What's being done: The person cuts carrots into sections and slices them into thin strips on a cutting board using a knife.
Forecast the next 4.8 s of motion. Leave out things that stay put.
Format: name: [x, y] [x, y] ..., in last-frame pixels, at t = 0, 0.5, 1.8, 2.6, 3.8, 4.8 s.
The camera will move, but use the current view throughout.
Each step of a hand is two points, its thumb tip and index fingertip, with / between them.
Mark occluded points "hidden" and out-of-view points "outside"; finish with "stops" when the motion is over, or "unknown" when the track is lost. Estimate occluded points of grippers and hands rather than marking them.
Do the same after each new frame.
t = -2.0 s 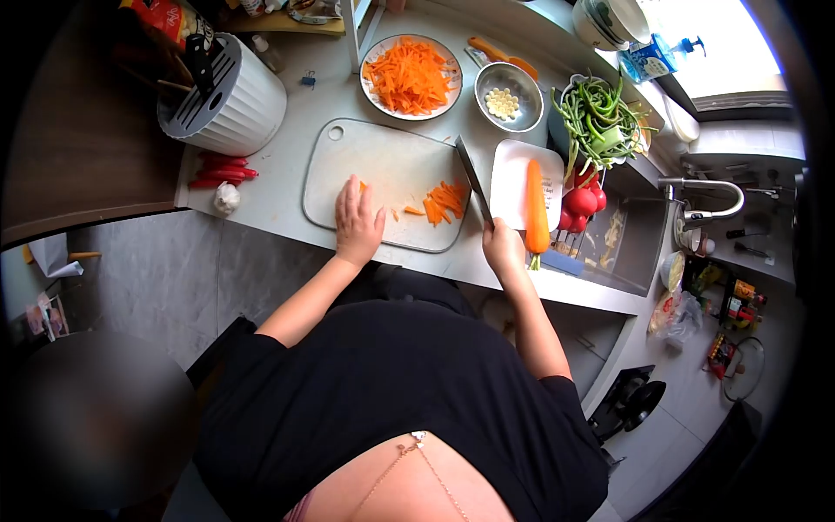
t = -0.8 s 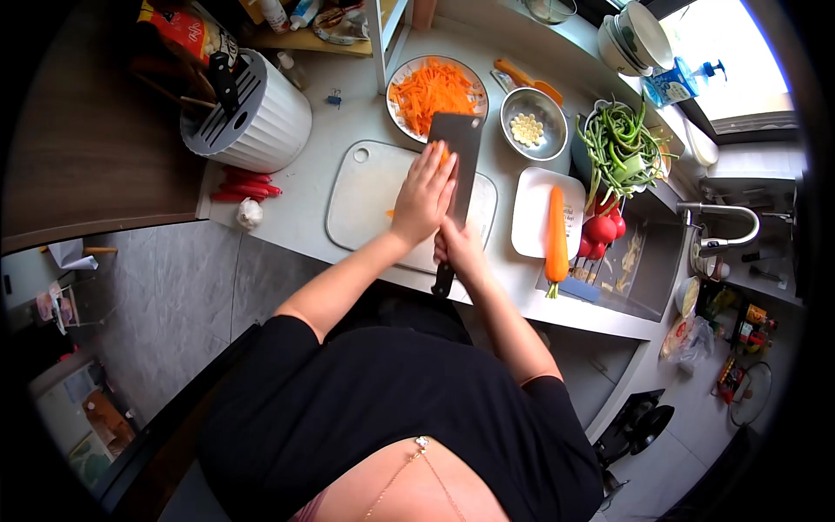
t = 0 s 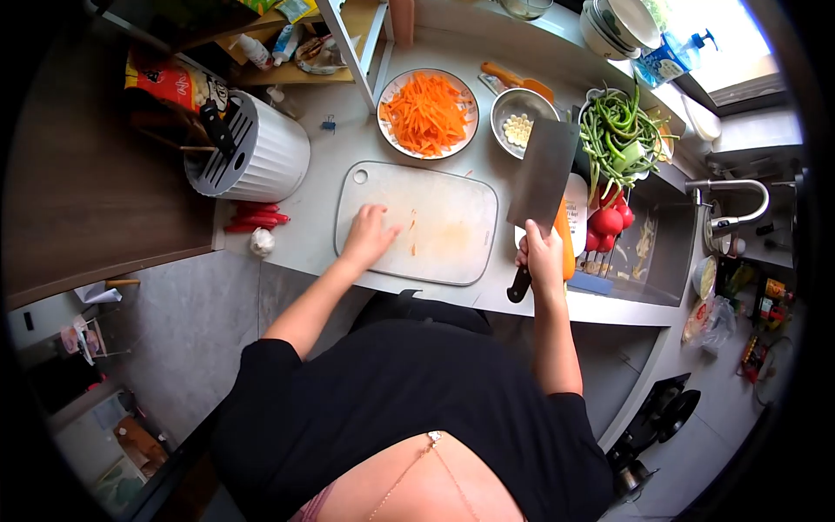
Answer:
cleaver with black handle: [541, 187] [562, 234] [611, 268] [649, 288] [466, 227] [416, 220]
carrot: [564, 241] [564, 241] [564, 241] [566, 238] [409, 252] [413, 238]
left hand: [396, 228]/[383, 210] [401, 240]/[396, 227] [413, 101]/[412, 95] [581, 240]/[555, 222] [399, 261]/[404, 224] [397, 261]/[388, 232]
right hand: [528, 222]/[524, 229] [545, 268]/[541, 271] [588, 296]/[583, 301] [627, 310]/[620, 317] [481, 272]/[484, 275] [431, 263]/[439, 267]

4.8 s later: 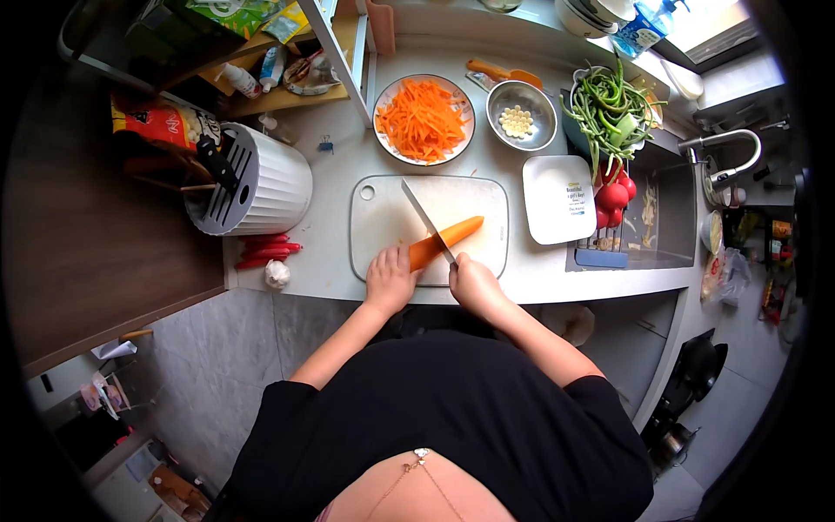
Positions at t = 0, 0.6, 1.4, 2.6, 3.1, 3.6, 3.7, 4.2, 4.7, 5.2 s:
cleaver with black handle: [432, 227] [435, 231] [427, 227] [514, 214] [495, 210] [471, 213] [447, 214] [371, 218] [357, 210] [355, 205]
carrot: [433, 245] [437, 245] [435, 243] [456, 226] stops
thick carrot piece: hidden hidden hidden [376, 203] [357, 238] [354, 231] [352, 235] [370, 230] stops
left hand: [419, 271]/[405, 244] [419, 271]/[405, 245] [422, 273]/[407, 248] [381, 220]/[361, 197] [346, 229]/[368, 228] [352, 240]/[345, 238] [350, 243]/[328, 232] [374, 239]/[359, 227] stops
right hand: [454, 267]/[462, 270] [461, 274]/[465, 275] [453, 266]/[456, 266] [524, 257]/[525, 260] [512, 255]/[513, 256] [493, 254]/[496, 256] [473, 256]/[478, 257] [409, 247]/[423, 249] [398, 236]/[405, 237] [384, 230]/[394, 229]

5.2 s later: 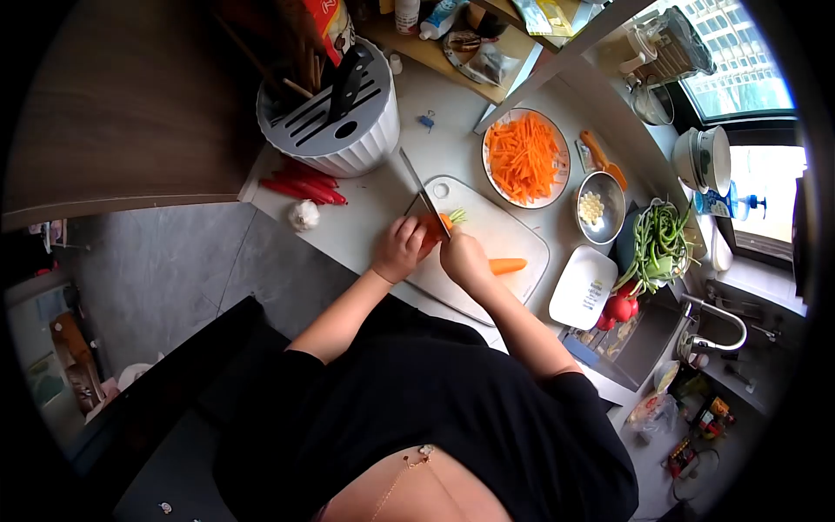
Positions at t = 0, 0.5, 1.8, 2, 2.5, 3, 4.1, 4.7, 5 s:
cleaver with black handle: [428, 197] [523, 215] outside outside [566, 484] [562, 348] [528, 283] [546, 289] [513, 285]
carrot top with green stem: [450, 219] [450, 219] [546, 466] [538, 454] hidden hidden hidden hidden hidden
left hand: [431, 240]/[426, 223] [448, 245]/[431, 210] [535, 467]/[554, 465] [527, 450]/[543, 446] [498, 389]/[502, 380] [464, 293]/[471, 276] [484, 281]/[491, 266] [483, 290]/[488, 274] [484, 290]/[488, 276]
right hand: [443, 237]/[451, 240] [520, 270]/[521, 270] outside outside [542, 485]/[531, 488] [528, 378]/[526, 376] [523, 319]/[524, 323] [537, 329]/[537, 332] [513, 328]/[515, 334]

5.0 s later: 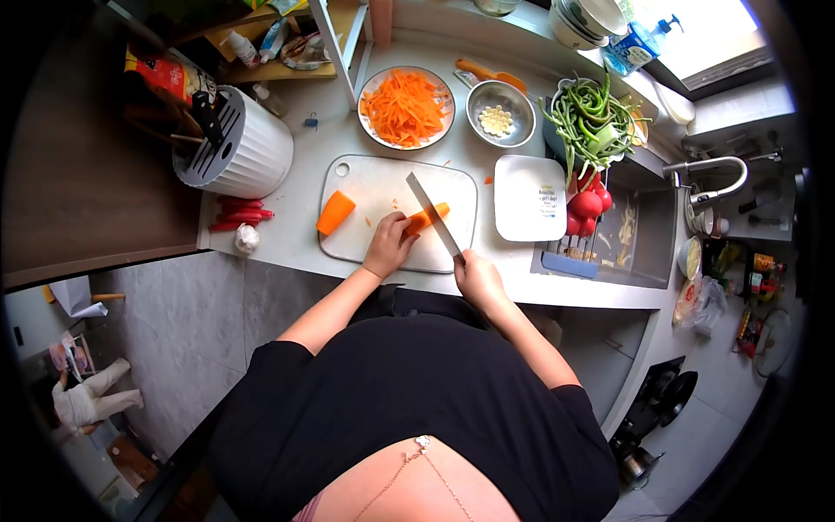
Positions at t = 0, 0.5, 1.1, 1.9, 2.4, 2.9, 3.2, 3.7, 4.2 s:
cleaver with black handle: [436, 219] [422, 209] [446, 206] [437, 216] [436, 218] [446, 217] [437, 222] [429, 221] [422, 224]
carrot: [424, 219] [425, 219] [402, 230] [415, 231] stops
right hand: [456, 260]/[464, 266] [441, 248]/[450, 250] [461, 248]/[465, 249] [457, 256]/[464, 263] [456, 259]/[463, 265] [463, 259]/[470, 258] [455, 261]/[462, 254] [448, 262]/[455, 258] [442, 268]/[448, 269]

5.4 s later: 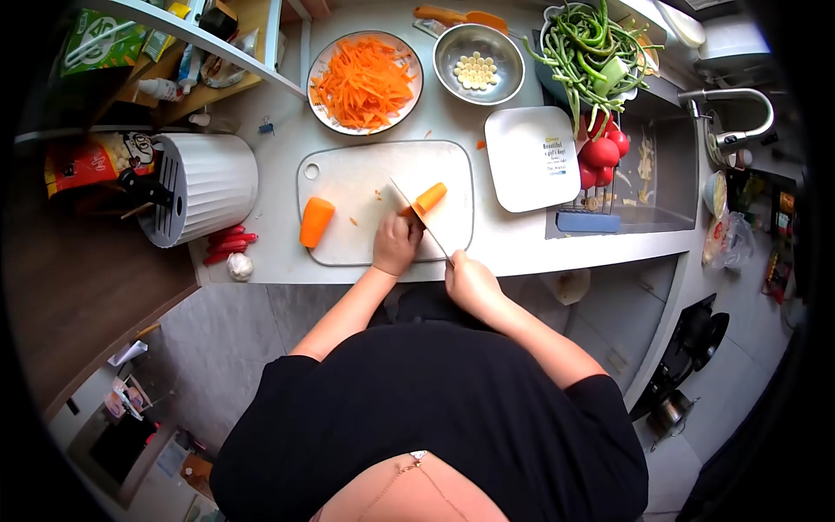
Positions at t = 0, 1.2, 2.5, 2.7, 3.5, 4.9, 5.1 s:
cleaver with black handle: [424, 224] [410, 211] [448, 198] [464, 198] [417, 213] [405, 203] [392, 183]
left hand: [416, 224]/[407, 225] [415, 222]/[406, 224] [379, 228]/[382, 205] [417, 238]/[429, 221] [404, 239]/[406, 221] stops
right hand: [448, 263]/[457, 266] [437, 259]/[445, 259] [469, 250]/[473, 253] [482, 250]/[484, 250] [444, 252]/[453, 256] [431, 241]/[440, 241] [419, 225]/[425, 221]

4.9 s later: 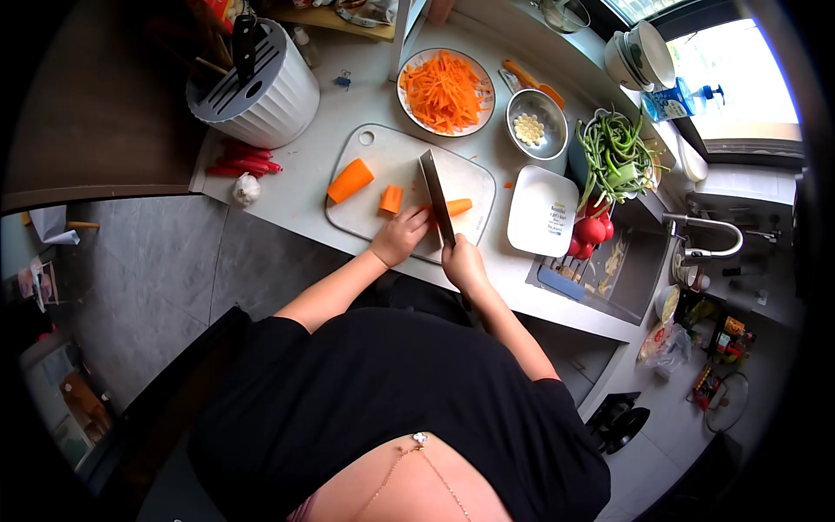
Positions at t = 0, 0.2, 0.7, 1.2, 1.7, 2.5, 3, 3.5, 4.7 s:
cleaver with black handle: [437, 202] [436, 180] [427, 192] [431, 198] [430, 200] [425, 202] [435, 189] [420, 198] [424, 191]
right hand: [447, 241]/[451, 246] [444, 224]/[447, 224] [439, 235]/[446, 241] [444, 238]/[452, 245] [445, 241]/[452, 249] [441, 243]/[448, 250] [446, 227]/[453, 234] [436, 238]/[443, 244] [439, 230]/[444, 235]

